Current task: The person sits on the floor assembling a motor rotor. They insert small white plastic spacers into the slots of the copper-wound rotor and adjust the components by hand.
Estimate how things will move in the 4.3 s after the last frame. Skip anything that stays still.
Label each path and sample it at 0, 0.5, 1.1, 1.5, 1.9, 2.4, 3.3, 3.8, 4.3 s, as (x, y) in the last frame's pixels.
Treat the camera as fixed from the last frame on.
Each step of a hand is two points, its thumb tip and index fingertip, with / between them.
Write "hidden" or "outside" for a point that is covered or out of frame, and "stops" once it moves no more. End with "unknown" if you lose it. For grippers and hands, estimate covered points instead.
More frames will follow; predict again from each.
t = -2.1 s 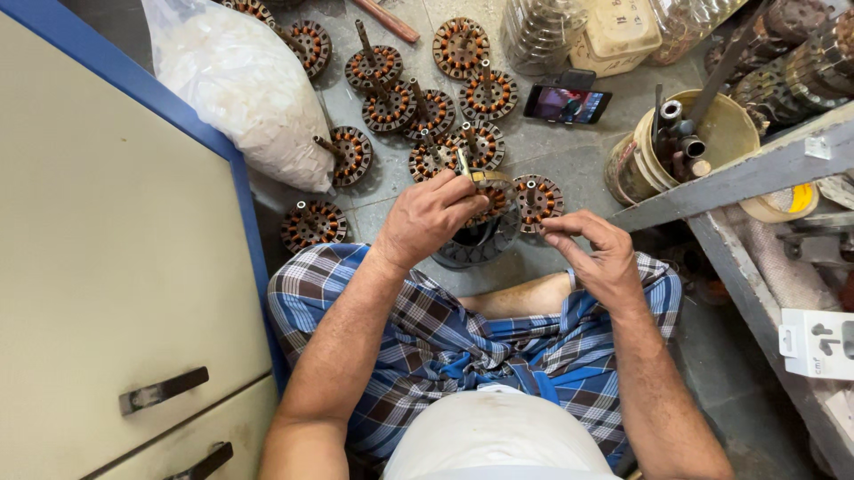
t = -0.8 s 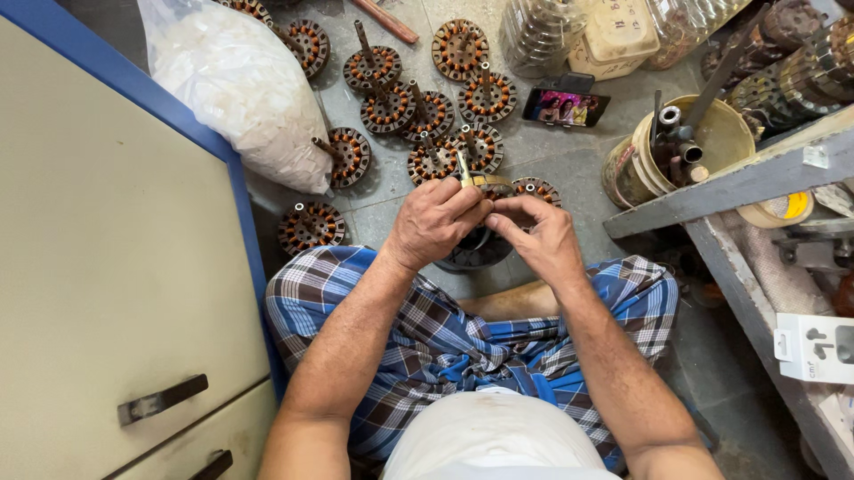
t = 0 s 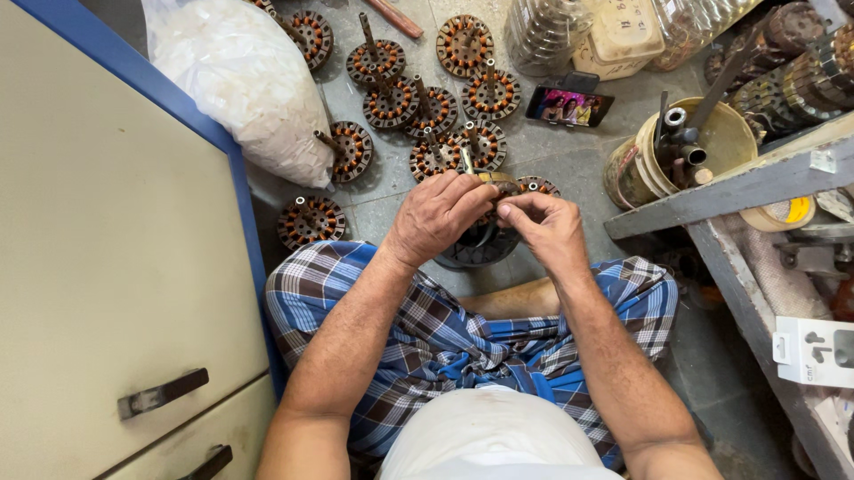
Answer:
left hand: (489, 210)/(494, 187) (478, 213)/(490, 198) (480, 212)/(491, 198) (480, 211)/(487, 199) (480, 214)/(485, 204) stops

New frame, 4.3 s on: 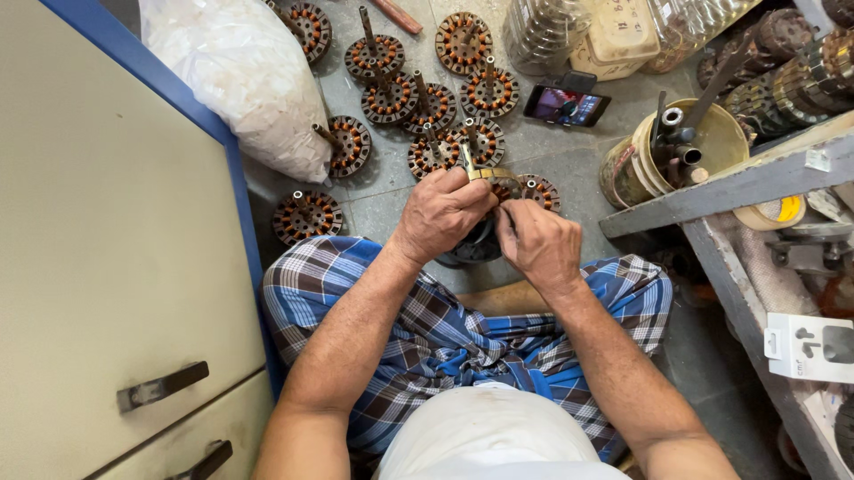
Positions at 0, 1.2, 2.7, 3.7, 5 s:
right hand: (498, 211)/(506, 207) (526, 198)/(532, 198) (497, 214)/(502, 211) (508, 210)/(508, 228) (506, 213)/(512, 221)

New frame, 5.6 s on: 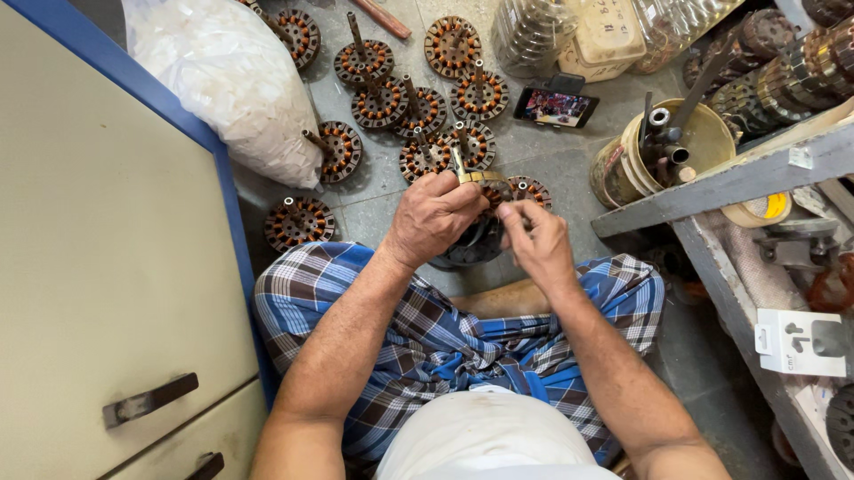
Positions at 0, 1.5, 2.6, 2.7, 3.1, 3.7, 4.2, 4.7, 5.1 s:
right hand: (504, 207)/(499, 215) (491, 219)/(500, 209) (497, 208)/(491, 222) (489, 215)/(495, 209) (497, 202)/(491, 224) (489, 210)/(496, 210) (494, 211)/(502, 202) (504, 201)/(493, 233) (488, 209)/(497, 204)

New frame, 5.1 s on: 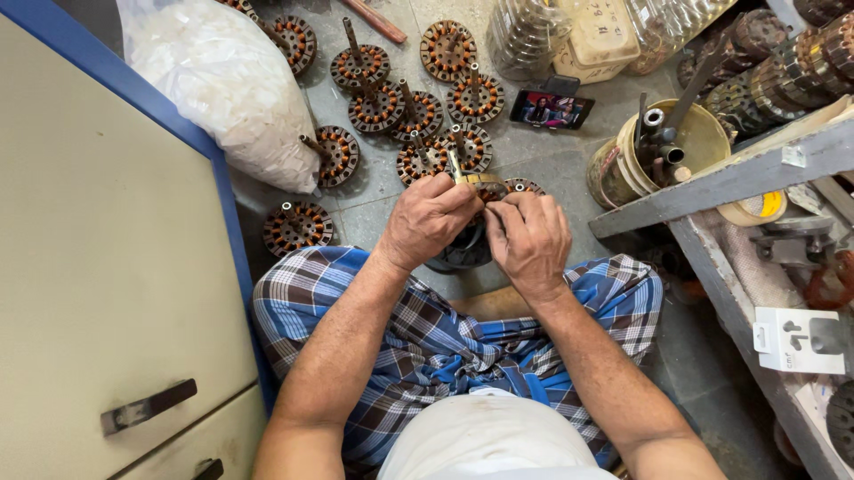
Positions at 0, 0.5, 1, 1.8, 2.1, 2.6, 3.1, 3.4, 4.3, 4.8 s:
copper-wound rotor with steel shaft: (474, 196) (475, 195) (473, 196) (475, 197) (477, 196) (477, 196) (479, 197) (479, 199) (458, 209) (478, 231)
dark round plastic spool stand: (463, 244) (463, 244) (463, 244) (463, 244) (463, 244) (463, 244) (463, 244) (463, 244) (470, 236) (502, 237)
left hand: (475, 210)/(473, 205) (473, 210)/(475, 204) (472, 211)/(471, 206) (475, 213)/(477, 206) (476, 209)/(472, 205) (475, 207)/(473, 203) (475, 206)/(473, 200) (475, 216)/(479, 209) (421, 189)/(419, 210) (454, 270)/(447, 288)
right hand: (487, 212)/(496, 207) (505, 197)/(496, 225) (487, 207)/(487, 215) (538, 192)/(540, 189) (512, 161)/(522, 154) (506, 156)/(514, 148) (471, 166)/(474, 158) (465, 161)/(466, 155) (499, 230)/(500, 207) (500, 188)/(498, 174)

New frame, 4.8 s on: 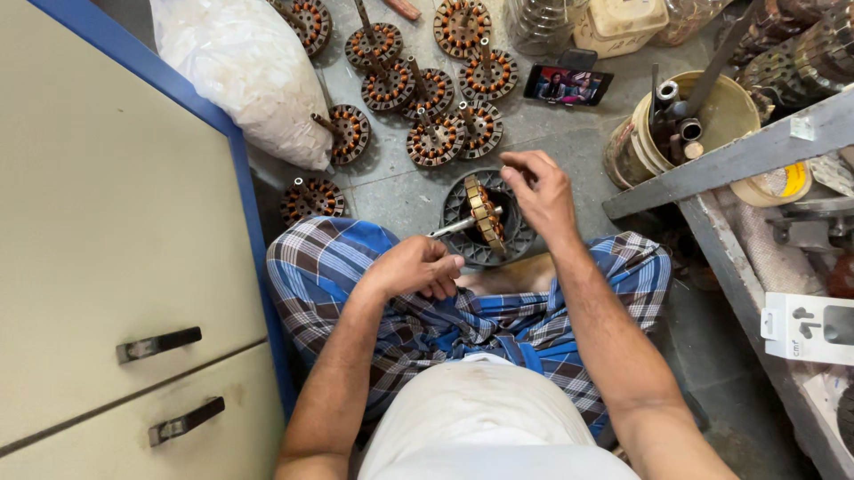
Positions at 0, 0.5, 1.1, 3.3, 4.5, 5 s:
copper-wound rotor with steel shaft: (484, 216) (487, 220) (486, 220) (490, 251) stops
clear bag of white plastic spacers: (244, 72) (244, 72) (244, 72) outside outside outside
left hand: (459, 255)/(453, 274) (470, 221)/(469, 215) (472, 218)/(470, 218) outside outside/(621, 455) outside
right hand: (506, 172)/(504, 158) (500, 211)/(499, 211) (496, 210)/(494, 211) (568, 245)/(561, 222) outside outside

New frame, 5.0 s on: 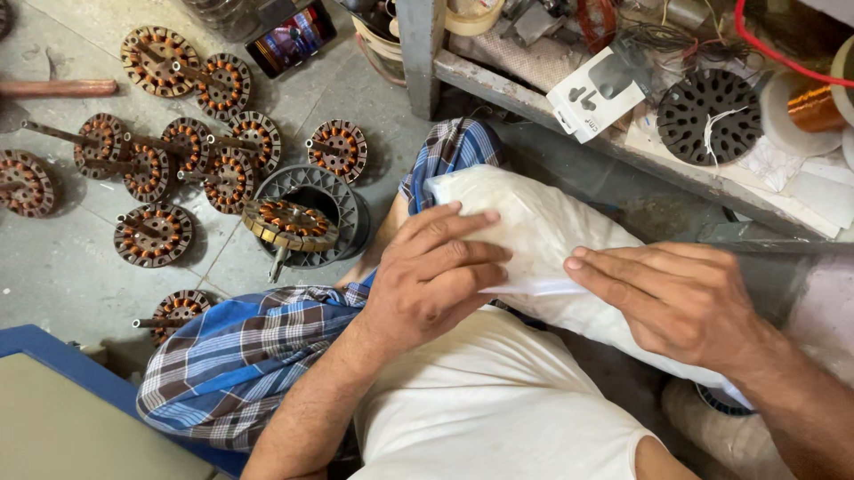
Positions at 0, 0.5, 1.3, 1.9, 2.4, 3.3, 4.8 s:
clear bag of white plastic spacers: (560, 260) (527, 275) (512, 272) (514, 272) (507, 283) (502, 287) (491, 275)
left hand: (500, 294)/(496, 269) (453, 228)/(434, 223) (452, 232)/(434, 212) (462, 241)/(441, 211) (456, 232)/(437, 199) (450, 227)/(432, 201) (461, 234)/(441, 200)
right hand: (619, 276)/(577, 263) (528, 245)/(508, 216) (485, 224)/(484, 211) (481, 217)/(488, 207) (491, 236)/(463, 224) (512, 245)/(505, 227) (494, 233)/(492, 222)

